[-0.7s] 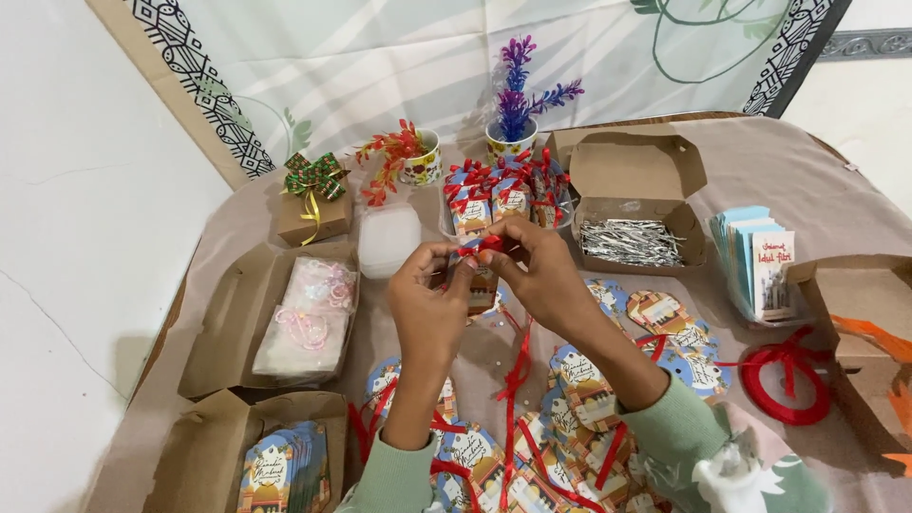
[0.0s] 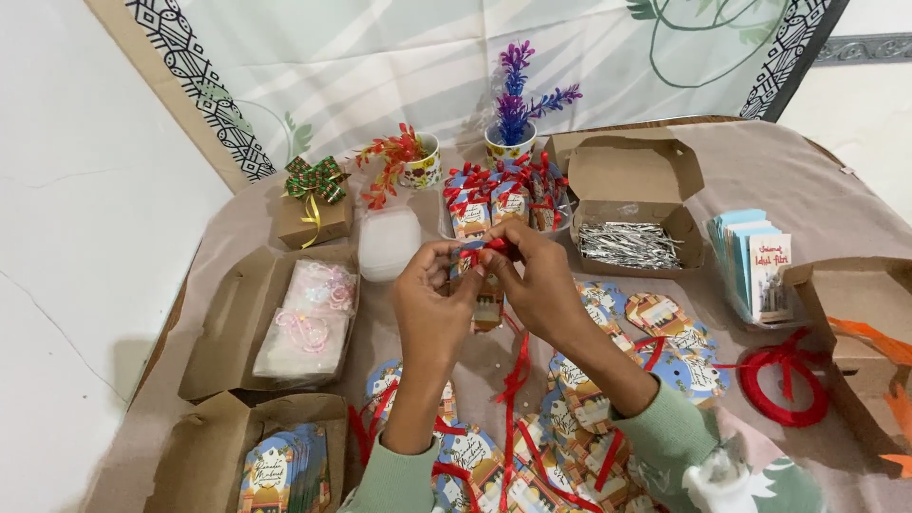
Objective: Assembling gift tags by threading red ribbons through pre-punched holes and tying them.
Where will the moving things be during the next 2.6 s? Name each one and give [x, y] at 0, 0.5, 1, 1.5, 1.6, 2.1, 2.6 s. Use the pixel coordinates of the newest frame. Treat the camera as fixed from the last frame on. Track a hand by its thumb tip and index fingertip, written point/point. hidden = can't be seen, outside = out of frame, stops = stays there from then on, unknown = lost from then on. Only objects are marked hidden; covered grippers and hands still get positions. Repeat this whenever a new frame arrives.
left hand: [481, 270]/[470, 249] [484, 275]/[473, 255] [488, 269]/[475, 255] [494, 277]/[485, 262] [493, 278]/[488, 266] [489, 276]/[488, 271] [474, 269]/[469, 258]

